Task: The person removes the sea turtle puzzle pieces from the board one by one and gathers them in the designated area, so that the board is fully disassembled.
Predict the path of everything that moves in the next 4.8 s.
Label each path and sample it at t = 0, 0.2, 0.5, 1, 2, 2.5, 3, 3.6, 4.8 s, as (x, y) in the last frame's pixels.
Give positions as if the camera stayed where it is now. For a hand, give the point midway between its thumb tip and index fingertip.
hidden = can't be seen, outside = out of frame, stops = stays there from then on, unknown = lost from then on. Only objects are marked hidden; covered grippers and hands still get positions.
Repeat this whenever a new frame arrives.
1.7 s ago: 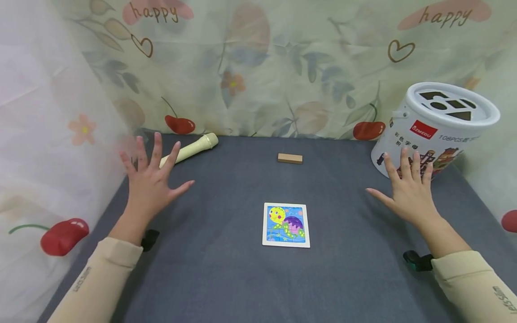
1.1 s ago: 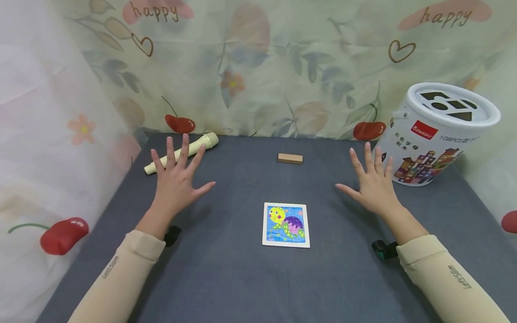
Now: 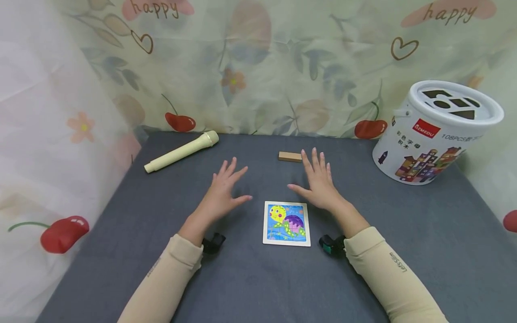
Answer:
left hand: (250, 182) (259, 189) (268, 204) (273, 218) (272, 224) stops
right hand: (294, 168) (289, 171) (279, 183) (273, 203) stops

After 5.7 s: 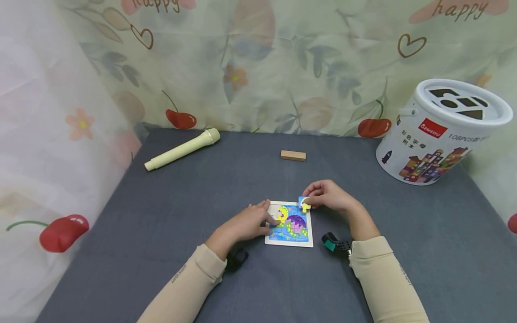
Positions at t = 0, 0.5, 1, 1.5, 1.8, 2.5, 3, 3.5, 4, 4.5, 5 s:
blue and yellow corner puzzle piece (back of turtle head): (305, 204) (324, 202) stops
right hand: (302, 197) (320, 197) (323, 198) (322, 197) (305, 197) (286, 204) stops

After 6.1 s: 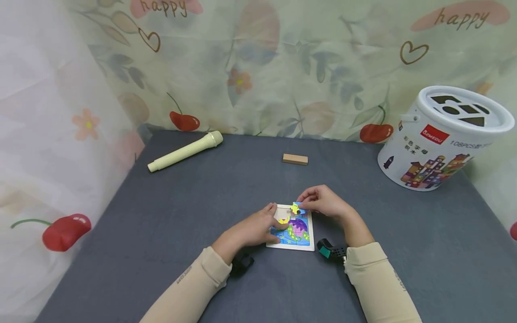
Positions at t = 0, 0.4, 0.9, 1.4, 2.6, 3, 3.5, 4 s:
yellow and blue edge puzzle piece (turtle face): (298, 208) (323, 207) (342, 207) (346, 208) stops
right hand: (297, 203) (320, 202) (339, 201) (343, 202) (342, 204) (342, 204) (341, 200) (320, 198)

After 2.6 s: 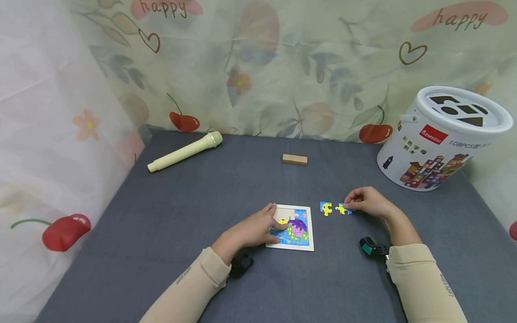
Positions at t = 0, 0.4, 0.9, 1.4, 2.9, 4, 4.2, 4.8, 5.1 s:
blue corner puzzle piece with pink spot: (301, 214) (301, 214) (301, 214) (301, 214) (301, 214) (301, 213) (301, 213) (320, 208) (336, 204)
right hand: (342, 204) (341, 204) (341, 200) (320, 198) (297, 209) (297, 208) (298, 208) (316, 201) (331, 199)

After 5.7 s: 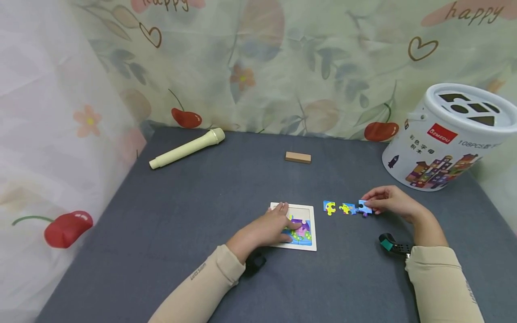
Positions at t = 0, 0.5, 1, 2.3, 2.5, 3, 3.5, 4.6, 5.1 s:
right hand: (360, 200) (363, 201) (363, 203) (361, 202) (354, 199) (311, 202) (285, 214) (283, 220) (282, 219)

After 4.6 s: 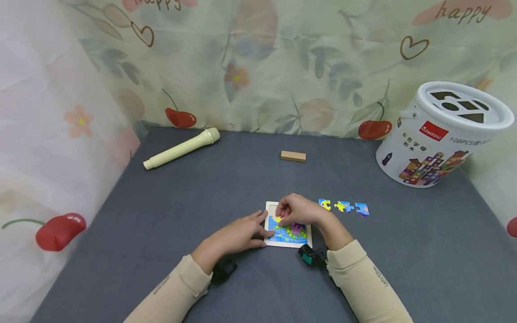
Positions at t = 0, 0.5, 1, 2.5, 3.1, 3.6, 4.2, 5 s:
blue edge puzzle piece (turtle front flipper): (275, 223) (275, 222) (275, 221) (329, 217) (326, 220) stops
right hand: (278, 219) (278, 218) (277, 217) (329, 211) (328, 215) (326, 217) (325, 219) (319, 217)

